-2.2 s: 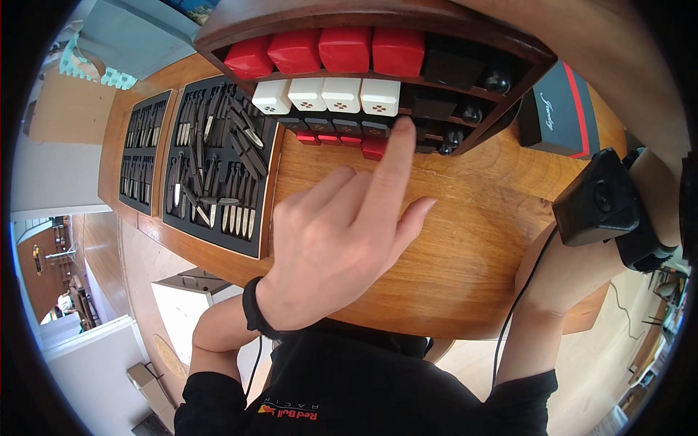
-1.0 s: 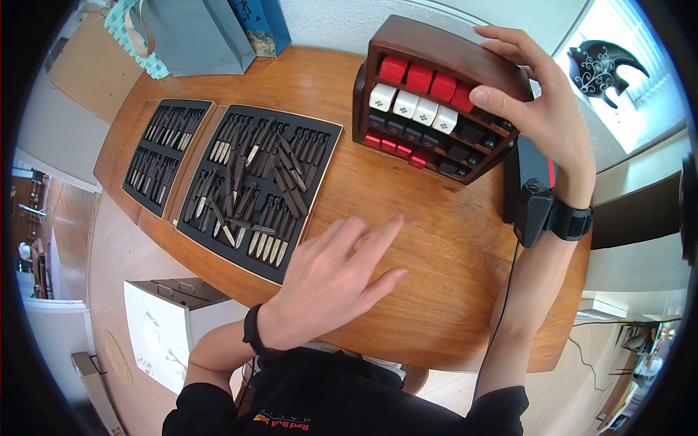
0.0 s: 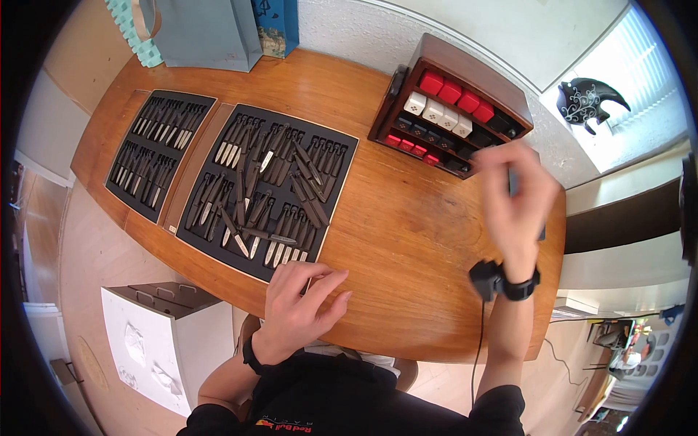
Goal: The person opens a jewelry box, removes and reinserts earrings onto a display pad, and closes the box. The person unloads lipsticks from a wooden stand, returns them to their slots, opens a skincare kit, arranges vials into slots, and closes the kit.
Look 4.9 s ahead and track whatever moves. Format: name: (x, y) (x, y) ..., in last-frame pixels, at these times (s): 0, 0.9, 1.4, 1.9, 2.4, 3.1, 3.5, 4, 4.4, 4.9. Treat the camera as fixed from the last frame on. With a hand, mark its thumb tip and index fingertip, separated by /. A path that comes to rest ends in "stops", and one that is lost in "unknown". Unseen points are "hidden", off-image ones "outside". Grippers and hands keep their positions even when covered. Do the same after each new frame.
open skincare kit box with black vial trays: (227, 177) (227, 177) (227, 177) (226, 177) (219, 180) (221, 189) (228, 197) (231, 204) stops
left hand: (340, 293)/(343, 275) (342, 290)/(343, 277) (333, 289)/(337, 275) (312, 293)/(320, 273) (304, 310)/(317, 285) (289, 326)/(304, 301) (218, 261)/(219, 234) (207, 216)/(212, 184) (208, 214)/(212, 179) (204, 216)/(213, 172)
right hand: (481, 154)/(485, 153) (400, 260)/(399, 248) (409, 255)/(411, 252) (400, 234)/(403, 223) (354, 174)/(374, 138) (345, 179)/(355, 136) (341, 184)/(348, 136) (342, 190)/(342, 150) (276, 226)/(278, 192) (236, 251)/(237, 222)

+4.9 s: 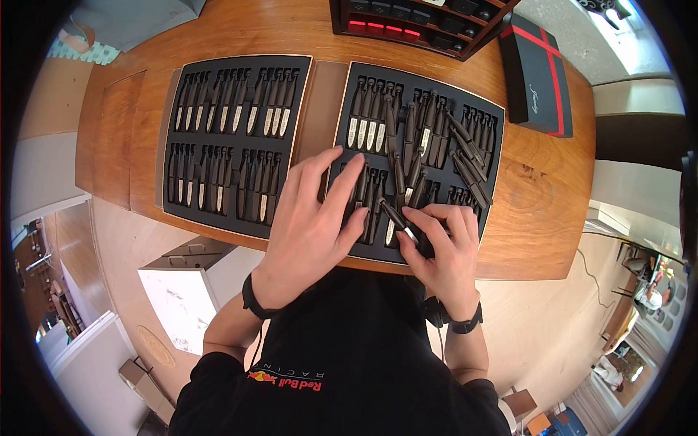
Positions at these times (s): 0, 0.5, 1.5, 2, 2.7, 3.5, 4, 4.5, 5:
dark vial with silver tip: hidden hidden (318, 181) (221, 147) (190, 97) (196, 103) stops
left hand: (356, 212)/(359, 162) (343, 209)/(365, 170) (317, 196)/(332, 154) (214, 132)/(209, 103) (181, 79)/(181, 60) (193, 92)/(193, 78) (189, 119)/(196, 89) (270, 171)/(272, 135) (364, 230)/(362, 222)
right hand: (404, 235)/(408, 211) (406, 231)/(410, 212) (407, 231)/(413, 213) (408, 233)/(412, 214) (409, 232)/(414, 214) (407, 231)/(414, 214) (408, 230)/(413, 213) (408, 232)/(414, 219) (408, 237)/(415, 227)

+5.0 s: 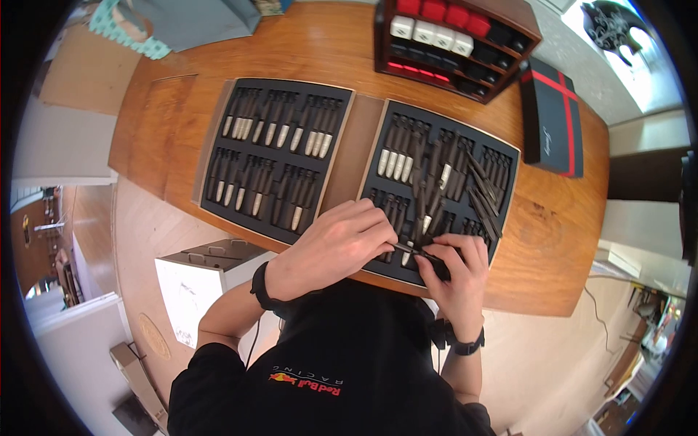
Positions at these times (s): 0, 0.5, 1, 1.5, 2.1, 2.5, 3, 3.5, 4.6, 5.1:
dark vial with silver tip: (407, 249) (229, 104) (232, 105) (213, 122) (229, 109) (231, 108) (231, 116) stops
dark vial with silver tip: (421, 203) (421, 203) (421, 203) (421, 203) (421, 203) (421, 203) (421, 203) (421, 203) (419, 209) (305, 157)
left hand: (384, 247)/(383, 239) (218, 118)/(217, 107) (225, 119)/(223, 116) (196, 111)/(202, 104) (232, 107)/(236, 95) (232, 107)/(232, 99) (229, 129)/(238, 104) (230, 127)/(239, 103) (422, 219)/(409, 213) (291, 173)/(293, 157)

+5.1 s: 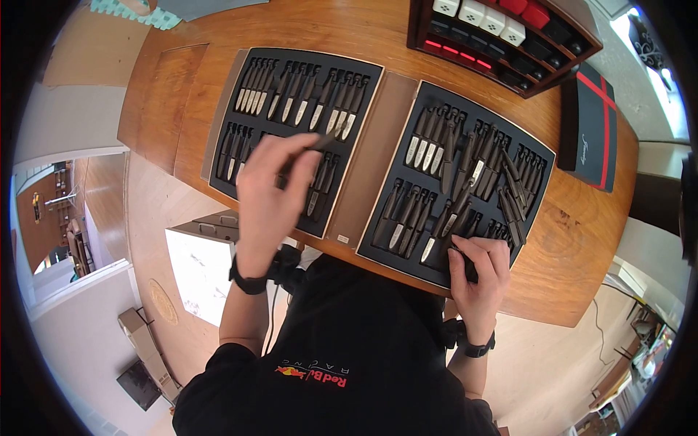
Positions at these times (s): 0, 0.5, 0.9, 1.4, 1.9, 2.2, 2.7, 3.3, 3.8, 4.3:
dark vial with silver tip: (327, 138) (275, 93) (279, 101) (283, 95) (285, 98) (287, 101) (287, 101) hidden hidden hidden
dark vial with silver tip: (449, 143) (449, 143) (449, 143) (449, 143) (449, 143) (449, 143) (434, 121) (286, 86) (297, 95) (296, 98)
left hand: (310, 156)/(313, 138) (265, 95)/(268, 83) (282, 103)/(284, 93) (281, 110)/(288, 82) (323, 135)/(329, 101) (437, 190)/(454, 155) (416, 162)/(433, 142) (279, 93)/(280, 82) (298, 88)/(290, 89) (289, 109)/(305, 83)

